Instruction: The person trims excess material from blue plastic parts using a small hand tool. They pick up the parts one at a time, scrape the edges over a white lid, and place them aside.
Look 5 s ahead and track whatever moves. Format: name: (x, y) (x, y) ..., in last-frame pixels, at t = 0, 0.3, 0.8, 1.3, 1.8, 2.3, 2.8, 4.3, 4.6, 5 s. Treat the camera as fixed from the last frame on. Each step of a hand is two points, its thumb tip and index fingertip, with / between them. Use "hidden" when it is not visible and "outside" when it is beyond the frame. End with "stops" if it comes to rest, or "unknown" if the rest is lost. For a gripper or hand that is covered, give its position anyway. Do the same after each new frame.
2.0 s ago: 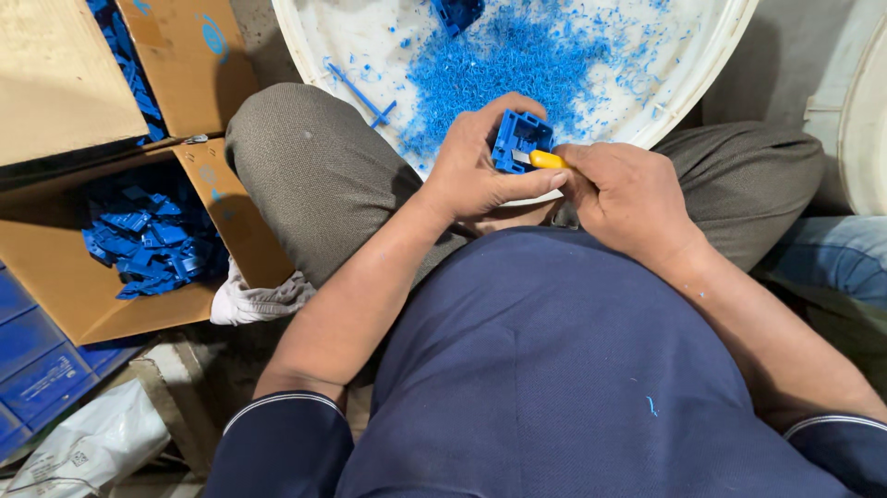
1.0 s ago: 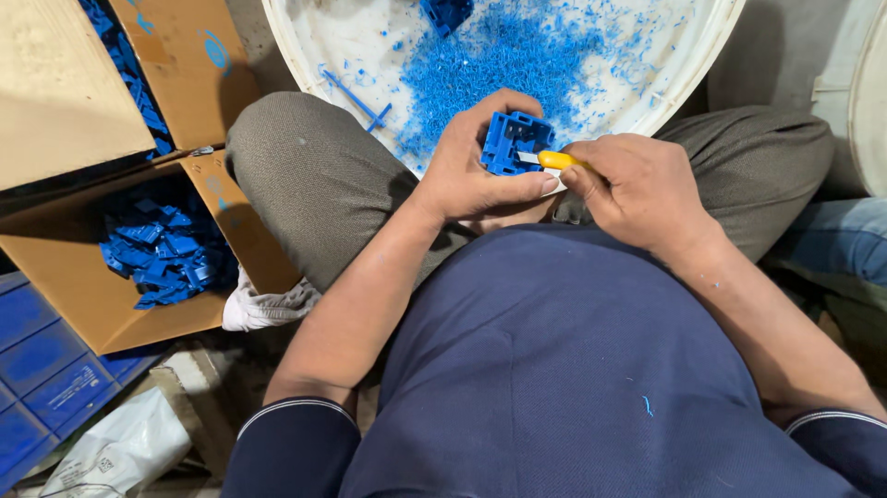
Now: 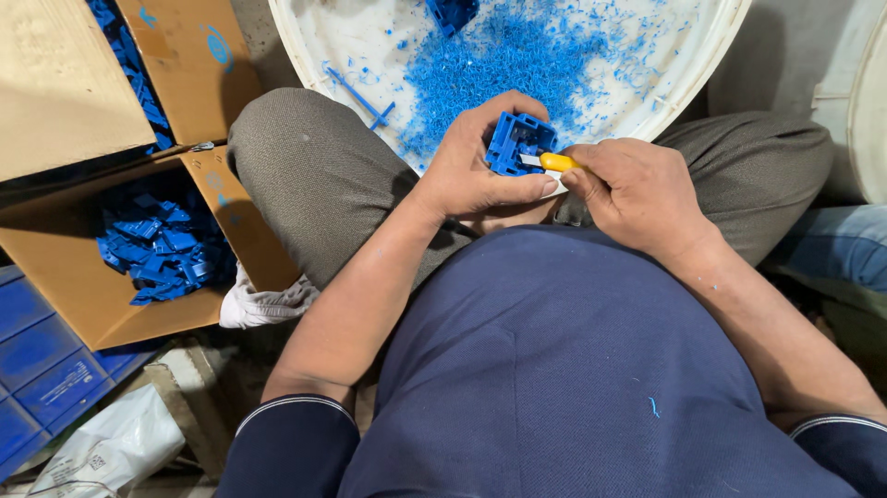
blue plastic housing: (521, 144) (522, 143) (522, 148) (522, 142) (527, 149) (527, 152) (528, 153) (528, 167) stops
left hand: (549, 187)/(546, 127) (550, 187)/(546, 127) (552, 186)/(545, 128) (551, 168)/(538, 113) (548, 174)/(542, 119) (550, 178)/(547, 123) (549, 180)/(547, 124) (552, 178)/(542, 130) (551, 179)/(543, 134) (551, 185)/(546, 137)
right hand: (563, 173)/(567, 156) (564, 173)/(568, 154) (565, 171)/(570, 156) (574, 158)/(573, 157) (571, 160)/(577, 162) (570, 159)/(579, 166) (571, 161)/(581, 169) (578, 161)/(574, 156) (571, 165)/(573, 160) (567, 167)/(572, 167)

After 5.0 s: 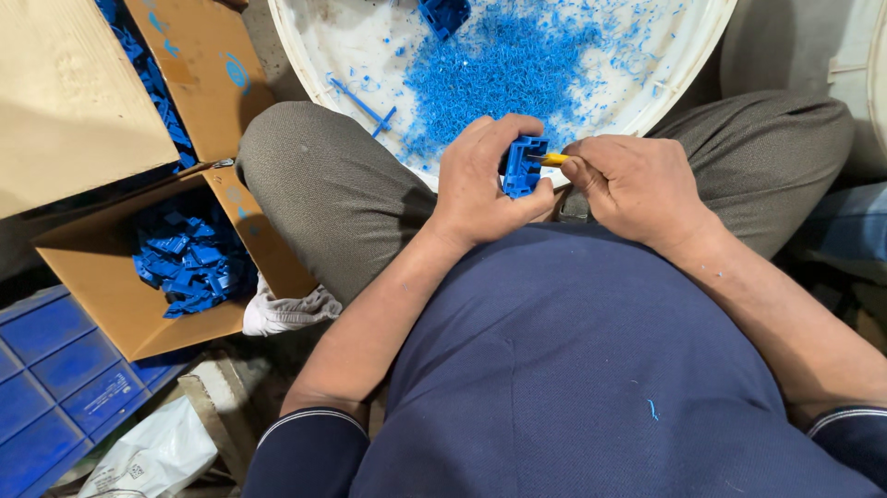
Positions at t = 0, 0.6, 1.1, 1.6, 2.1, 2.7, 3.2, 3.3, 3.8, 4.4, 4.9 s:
yellow utility knife: (557, 159) (555, 152) (553, 148) (549, 152) (547, 155) (558, 140) (567, 145) (562, 151) (557, 153) (552, 161) (554, 165)
blue plastic housing: (524, 166) (524, 154) (519, 154) (527, 158) (525, 151) (512, 135) (520, 145) (522, 146) (522, 149) (526, 155) (518, 154)
left hand: (545, 181)/(536, 133) (566, 177)/(537, 131) (565, 174)/(532, 122) (570, 173)/(534, 121) (566, 168)/(539, 124) (562, 155)/(528, 109) (564, 176)/(538, 116) (564, 178)/(540, 116) (562, 179)/(540, 120) (549, 181)/(544, 127) (539, 189)/(539, 134)
right hand: (561, 162)/(568, 162) (580, 162)/(555, 130) (569, 151)/(560, 150) (564, 163)/(561, 159) (563, 163)/(559, 166) (564, 156)/(557, 134) (570, 155)/(565, 136) (570, 160)/(562, 142) (570, 163)/(558, 141) (561, 168)/(560, 165) (561, 176)/(560, 156)

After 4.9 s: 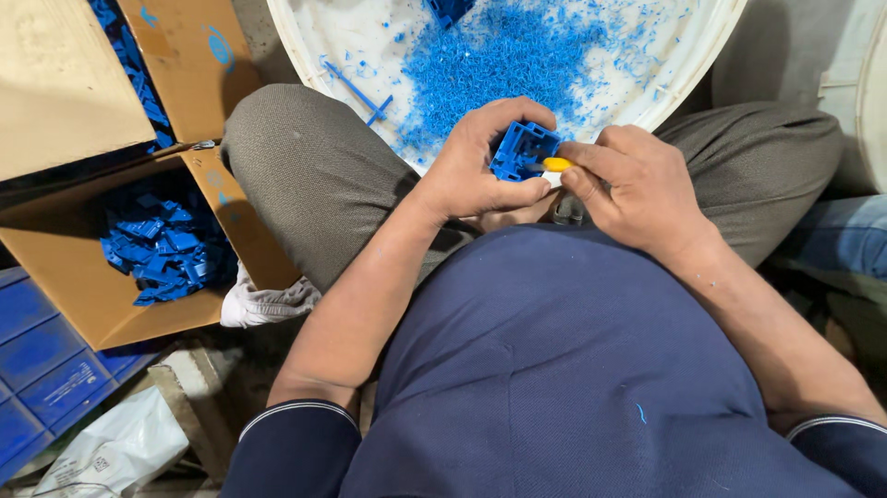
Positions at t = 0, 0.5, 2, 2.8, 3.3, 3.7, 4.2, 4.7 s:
yellow utility knife: (559, 163) (556, 168) (562, 162) (612, 94) (611, 92) (601, 84) (575, 109) (564, 146)
blue plastic housing: (524, 151) (525, 156) (528, 153) (542, 111) (544, 121) (517, 116) (524, 127) (522, 124)
left hand: (544, 187)/(546, 131) (548, 200)/(549, 135) (554, 197)/(553, 130) (556, 143)/(530, 82) (571, 154)/(543, 82) (517, 131)/(512, 94) (520, 138)/(518, 106) (520, 132)/(516, 102)
right hand: (565, 175)/(565, 154) (557, 181)/(563, 154) (565, 170)/(573, 163) (581, 110)/(581, 106) (595, 103)/(589, 114) (596, 102)/(585, 79) (568, 112)/(568, 98) (565, 144)/(568, 137)

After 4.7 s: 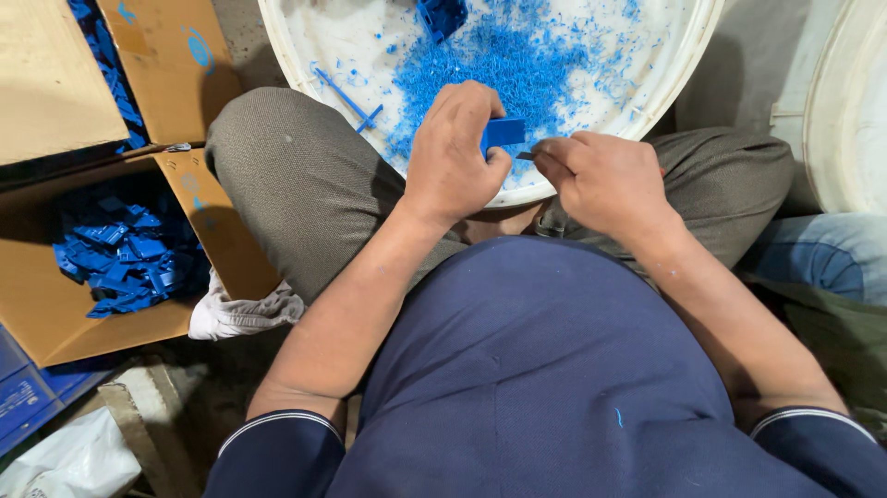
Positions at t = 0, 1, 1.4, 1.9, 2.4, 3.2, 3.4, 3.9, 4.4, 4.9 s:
yellow utility knife: (538, 156) (536, 162) (582, 126) (562, 143) (556, 154) (558, 157) (557, 161) (560, 147) (542, 161) (575, 123)
blue plastic housing: (499, 134) (500, 129) (484, 126) (498, 163) (498, 170) (496, 175) (495, 176) (498, 172) (472, 165) (441, 135)
left hand: (497, 142)/(494, 113) (496, 138)/(492, 111) (495, 145)/(480, 95) (496, 152)/(507, 99) (499, 147)/(514, 112) (502, 143)/(513, 118) (500, 142)/(510, 118) (508, 131)/(506, 116) (474, 123)/(479, 132) (451, 102)/(444, 99)
right hand: (539, 154)/(541, 148) (538, 163)/(541, 157) (559, 136)/(558, 109) (519, 175)/(550, 147) (516, 179)/(561, 161) (516, 174)/(558, 168) (516, 173)/(553, 169) (531, 160)/(537, 129) (532, 159)/(529, 146) (549, 138)/(550, 105)

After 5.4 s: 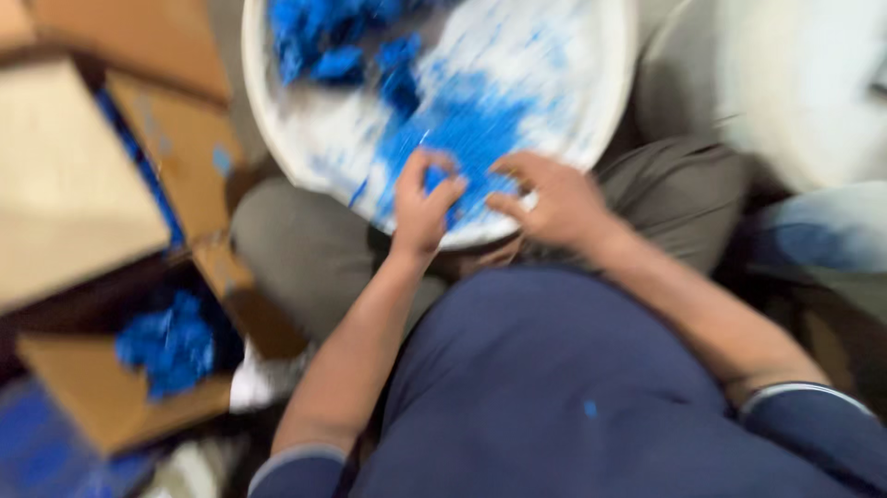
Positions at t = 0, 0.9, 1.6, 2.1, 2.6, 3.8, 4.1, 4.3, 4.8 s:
yellow utility knife: (518, 177) (508, 191) (515, 179) (528, 168) (555, 157) (605, 3) (488, 77) (486, 118) (491, 147)
blue plastic housing: (443, 187) (456, 199) (459, 205) (286, 264) hidden hidden hidden hidden hidden
blue plastic housing: (401, 91) (401, 91) (401, 91) (401, 91) (401, 91) (382, 165) (437, 160) (460, 158) (468, 165)
left hand: (460, 185)/(449, 176) (471, 190)/(458, 181) (443, 174)/(458, 174) (294, 264)/(273, 235) (418, 140)/(367, 91) (375, 148)/(373, 122) (440, 150)/(428, 108) (465, 146)/(456, 110) (478, 167)/(467, 144)
right hand: (498, 207)/(504, 175) (476, 212)/(512, 196) (481, 205)/(499, 182) (504, 185)/(504, 172) (541, 174)/(539, 140) (634, 60)/outside (473, 113)/(464, 62) (482, 140)/(485, 125) (485, 159)/(489, 149)

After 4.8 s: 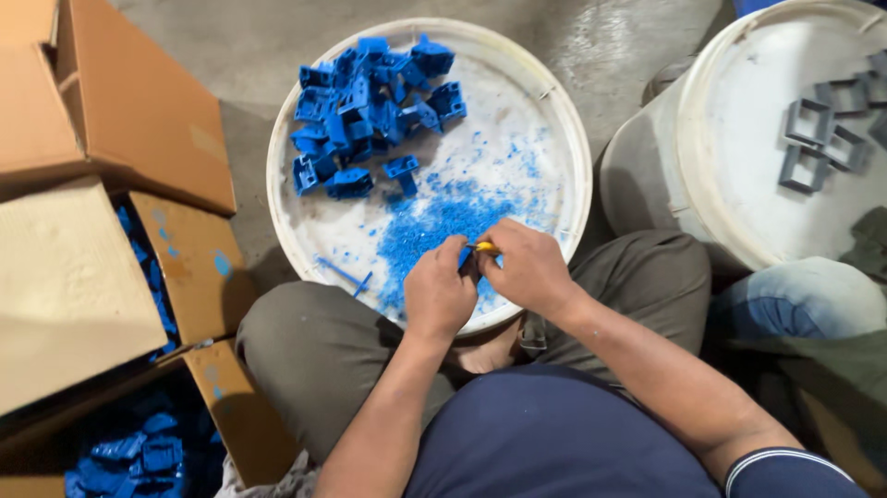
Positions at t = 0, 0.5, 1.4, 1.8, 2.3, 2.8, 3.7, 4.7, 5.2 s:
yellow utility knife: (485, 246) (515, 232) (473, 257) (473, 261) (471, 266) (471, 279) (473, 283) (471, 286) (490, 262)
blue plastic housing: (467, 260) (427, 241) (448, 264) (451, 267) (452, 271) (453, 270) (455, 270) (457, 269) (457, 259)
left hand: (474, 261)/(464, 243) (430, 232)/(421, 221) (454, 224)/(453, 219) (459, 230)/(457, 222) (462, 231)/(457, 221) (461, 231)/(458, 222) (460, 231)/(458, 227) (456, 228)/(452, 226) (444, 224)/(453, 231)
right hand: (480, 255)/(483, 247) (491, 241)/(500, 236) (445, 307)/(465, 258) (447, 304)/(472, 264) (437, 300)/(469, 265) (442, 297)/(476, 283) (440, 298)/(478, 288) (441, 296)/(479, 291) (458, 280)/(480, 267)

